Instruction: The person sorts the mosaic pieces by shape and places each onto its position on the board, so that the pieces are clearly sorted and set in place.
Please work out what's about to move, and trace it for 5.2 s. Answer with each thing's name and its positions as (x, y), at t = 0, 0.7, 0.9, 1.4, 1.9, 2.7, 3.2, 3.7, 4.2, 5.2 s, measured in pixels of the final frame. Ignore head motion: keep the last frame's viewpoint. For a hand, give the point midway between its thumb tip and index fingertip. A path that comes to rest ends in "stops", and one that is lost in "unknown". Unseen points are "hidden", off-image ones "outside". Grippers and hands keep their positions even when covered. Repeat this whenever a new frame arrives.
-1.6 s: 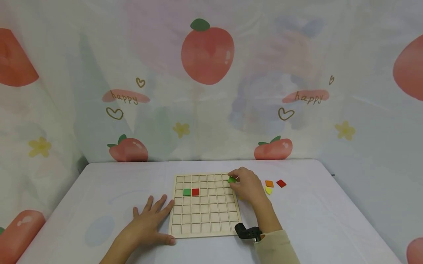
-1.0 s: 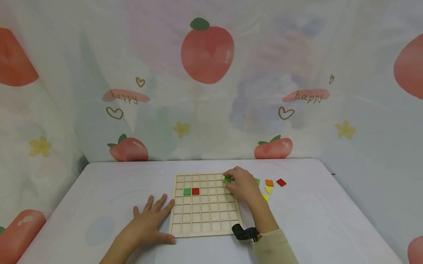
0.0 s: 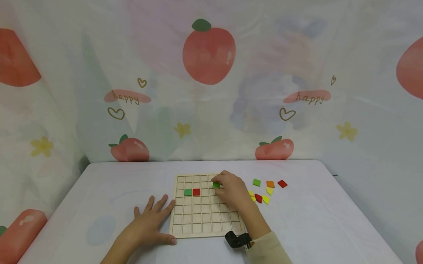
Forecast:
green square tile: (216, 186) (212, 189) (209, 192) (207, 194) stops
right hand: (222, 184) (216, 188) (214, 189) (212, 193) (212, 194) (211, 194) (212, 193) (221, 186) (232, 180) (248, 173)

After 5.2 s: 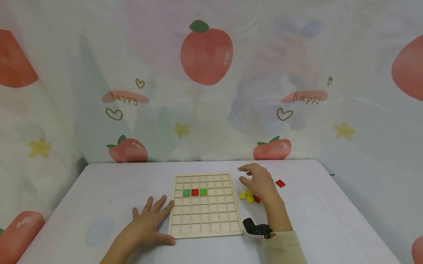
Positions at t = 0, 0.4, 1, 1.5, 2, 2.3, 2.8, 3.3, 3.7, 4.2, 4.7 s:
green square tile: (255, 182) (255, 182) (255, 182) (255, 182) (255, 181) (255, 182) (253, 183) (253, 183) (252, 182) (252, 177) (243, 177)
right hand: (247, 173) (252, 172) (261, 171) (262, 175) (260, 179) (260, 180) (259, 180) (259, 182) (258, 180) (256, 174) (248, 173)

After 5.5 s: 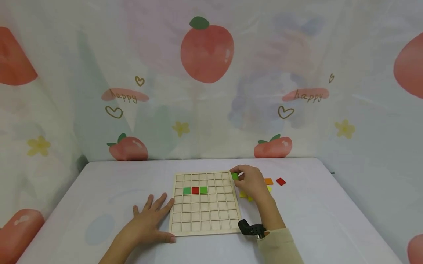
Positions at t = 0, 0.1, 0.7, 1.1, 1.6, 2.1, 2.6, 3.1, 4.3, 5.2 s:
green square tile: (235, 176) (234, 176) (233, 176) (232, 177) (230, 180) (229, 179) (227, 181) (222, 184) (216, 188) (213, 189)
right hand: (240, 176) (240, 176) (238, 176) (237, 177) (235, 180) (234, 180) (232, 181) (226, 185) (220, 189) (218, 190)

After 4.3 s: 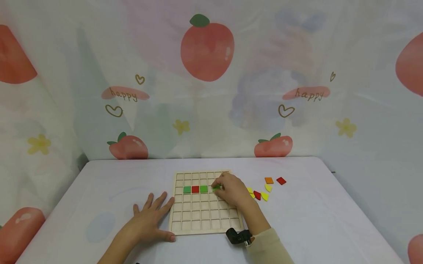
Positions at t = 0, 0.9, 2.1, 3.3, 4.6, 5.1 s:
right hand: (220, 189) (218, 190) (229, 181) (246, 174) (256, 175) (257, 177)

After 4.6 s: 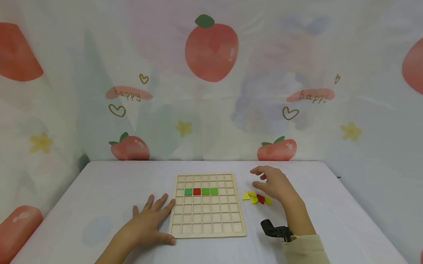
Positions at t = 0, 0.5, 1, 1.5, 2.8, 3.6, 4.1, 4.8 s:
right hand: (259, 178) (261, 180) (261, 182) (260, 187) (276, 184) (281, 185) (280, 186) (282, 190)

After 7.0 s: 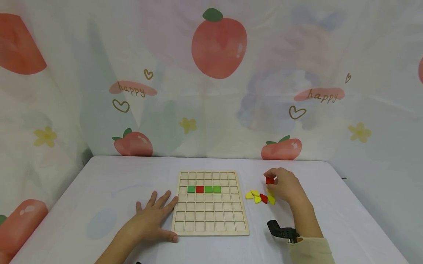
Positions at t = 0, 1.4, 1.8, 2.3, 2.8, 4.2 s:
red square tile: (270, 180) (259, 179) (251, 180) (244, 183) (240, 184) (232, 192)
right hand: (272, 181) (262, 179) (255, 180) (248, 183) (244, 185) (237, 194)

